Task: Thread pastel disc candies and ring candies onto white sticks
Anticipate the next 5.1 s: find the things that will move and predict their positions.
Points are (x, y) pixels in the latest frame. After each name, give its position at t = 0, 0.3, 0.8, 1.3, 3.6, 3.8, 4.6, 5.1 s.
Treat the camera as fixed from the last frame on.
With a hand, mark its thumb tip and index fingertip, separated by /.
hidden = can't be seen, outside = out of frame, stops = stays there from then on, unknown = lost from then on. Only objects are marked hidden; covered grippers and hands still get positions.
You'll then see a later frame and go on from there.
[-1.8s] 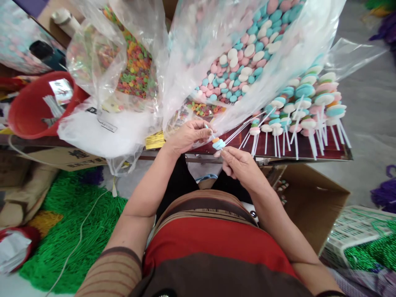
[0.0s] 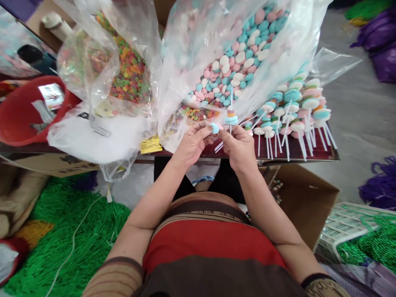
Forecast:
white stick with stacked candies: (231, 119) (232, 121) (231, 123) (215, 147) (234, 137) stops
blue disc candy: (215, 129) (211, 128) (217, 134) (201, 125) (233, 128) stops
pink disc candy: (220, 129) (221, 132) (218, 131) (201, 123) (234, 131) stops
left hand: (215, 123)/(207, 125) (212, 122)/(208, 124) (226, 135)/(222, 132) (202, 119)/(202, 122) (198, 99)/(199, 99) (195, 102)/(199, 103) (205, 105)/(209, 104) (205, 105)/(209, 99)
right hand: (217, 126)/(221, 129) (223, 130)/(227, 137) (217, 132)/(221, 134) (214, 156)/(206, 156) (232, 142)/(225, 152) stops

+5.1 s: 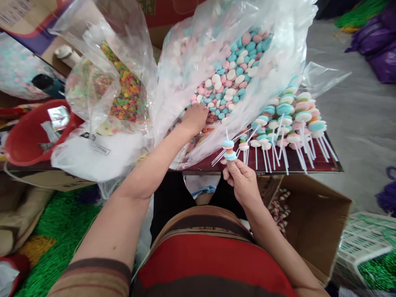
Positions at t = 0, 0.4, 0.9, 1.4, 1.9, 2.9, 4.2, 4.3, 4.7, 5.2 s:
white stick with stacked candies: (230, 153) (228, 153) (217, 158) (219, 163) (214, 170) (222, 162) (221, 163) stops
blue disc candy: (228, 144) (226, 143) (213, 148) (215, 154) (209, 163) (221, 155) (218, 155) stops
pink disc candy: (229, 147) (227, 147) (215, 151) (216, 158) (211, 165) (221, 158) (219, 158) stops
yellow-green ring candy: hidden (204, 111) (204, 131) (206, 138) (206, 158) (220, 150) (217, 151) stops
left hand: (201, 119)/(205, 112) (205, 116)/(206, 113) (208, 128)/(201, 132) (210, 140)/(202, 138) (206, 157)/(205, 156) unknown
right hand: (228, 158)/(221, 163) (225, 159)/(221, 167) (214, 163)/(210, 169) (221, 170)/(222, 182) (213, 176)/(210, 183) (218, 168)/(216, 175) (220, 170)/(214, 175) (220, 170)/(214, 174) (220, 171)/(214, 176) (222, 170)/(214, 179)

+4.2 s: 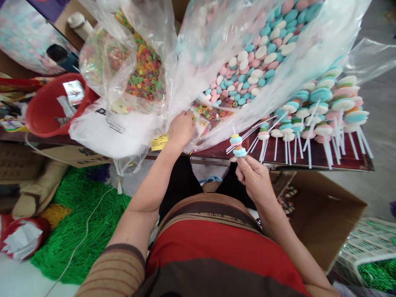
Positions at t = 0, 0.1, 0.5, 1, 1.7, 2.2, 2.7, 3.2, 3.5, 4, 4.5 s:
white stick with stacked candies: (239, 149) (238, 149) (237, 151) (238, 151) (257, 164) (262, 162) (264, 164) (245, 125) (235, 132) stops
blue disc candy: (236, 141) (236, 141) (234, 142) (235, 143) (252, 156) (257, 153) (261, 155) (242, 115) (233, 123) stops
pink disc candy: (237, 144) (237, 144) (235, 146) (235, 147) (254, 159) (258, 157) (262, 159) (244, 119) (234, 126) stops
yellow-green ring candy: (235, 137) (235, 136) (233, 138) (234, 139) (250, 150) (256, 148) (260, 150) (242, 110) (232, 119) stops
left hand: (191, 119)/(193, 118) (195, 117)/(194, 116) (191, 120)/(195, 121) (251, 89)/(233, 89) outside (379, 43)/(362, 55) (270, 80)/(264, 83) (230, 153)/(228, 146) (212, 135)/(219, 132) (201, 117)/(205, 119) (203, 109)/(207, 111)
right hand: (237, 156)/(229, 161) (238, 156)/(229, 161) (237, 157)/(229, 163) (241, 156)/(228, 165) (265, 169)/(255, 182) (271, 167)/(259, 182) (265, 170)/(249, 176) (242, 133)/(232, 142) (232, 137)/(225, 143) stops

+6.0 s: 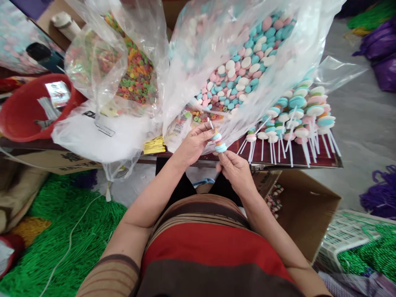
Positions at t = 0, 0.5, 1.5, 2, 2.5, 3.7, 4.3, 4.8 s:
white stick with stacked candies: (220, 145) (228, 143) (248, 138) (233, 121) (246, 124) (217, 154) stops
blue disc candy: (217, 138) (227, 136) (249, 127) (234, 110) (248, 111) (213, 145) stops
pink disc candy: (218, 141) (227, 139) (248, 132) (234, 114) (247, 117) (215, 148) stops
yellow-green ring candy: (215, 134) (225, 132) (249, 124) (234, 106) (249, 107) (211, 141) stops
orange ring candy: (214, 131) (225, 130) (249, 121) (233, 103) (249, 104) (210, 140) stops
pink disc candy: hidden hidden (203, 94) (217, 132) (210, 133) (207, 131) stops
pink disc candy: hidden hidden hidden (219, 131) (227, 134) (205, 129) stops
left hand: (217, 128)/(216, 128) (220, 111)/(221, 116) (206, 99)/(205, 95) (221, 136)/(217, 135) (215, 132)/(213, 133) (207, 124)/(208, 127) (206, 124)/(204, 123) (205, 129)/(205, 127)
right hand: (218, 152)/(214, 158) (229, 148)/(226, 158) (240, 145)/(240, 152) (220, 128)/(219, 135) (223, 133)/(225, 138) (218, 164)/(211, 168) stops

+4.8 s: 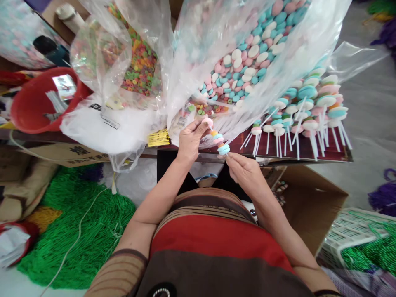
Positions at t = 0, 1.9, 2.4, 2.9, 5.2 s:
white stick with stacked candies: (222, 146) (300, 71) stops
white stick: hidden hidden hidden (239, 129) (246, 156)
pink disc candy: (209, 124) (312, 56) stops
pink disc candy: (207, 121) (314, 52) stops
left hand: (209, 120)/(209, 119) (216, 135)/(218, 133) (223, 137)/(224, 136) (226, 137)/(225, 135) (215, 92)/(214, 93)
right hand: (224, 156)/(216, 160) (318, 74)/(313, 84) (288, 131)/(277, 128) (245, 148)/(236, 148) (241, 144)/(233, 138)

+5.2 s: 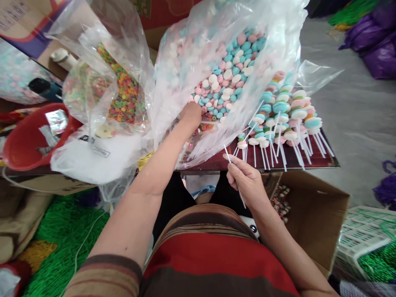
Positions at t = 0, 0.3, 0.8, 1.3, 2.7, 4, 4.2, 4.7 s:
white stick: (234, 173) (237, 157) (229, 156) (229, 159) (221, 180) (226, 169) stops
blue disc candy: hidden (202, 117) (209, 151) (212, 154) (207, 151) (224, 163) stops
pale pink disc candy: hidden hidden (214, 150) (213, 151) (209, 155) (225, 167) stops
left hand: (200, 112)/(200, 112) (199, 119)/(200, 119) (208, 151)/(201, 145) (214, 151)/(211, 155) (210, 152)/(207, 151) (184, 137)/(187, 140) (188, 130)/(191, 131) (187, 136)/(191, 133)
right hand: (227, 163)/(221, 156) (229, 150)/(224, 147) (210, 146)/(216, 150) (209, 149)/(216, 152) (210, 168)/(203, 170) (221, 168)/(217, 174) stops

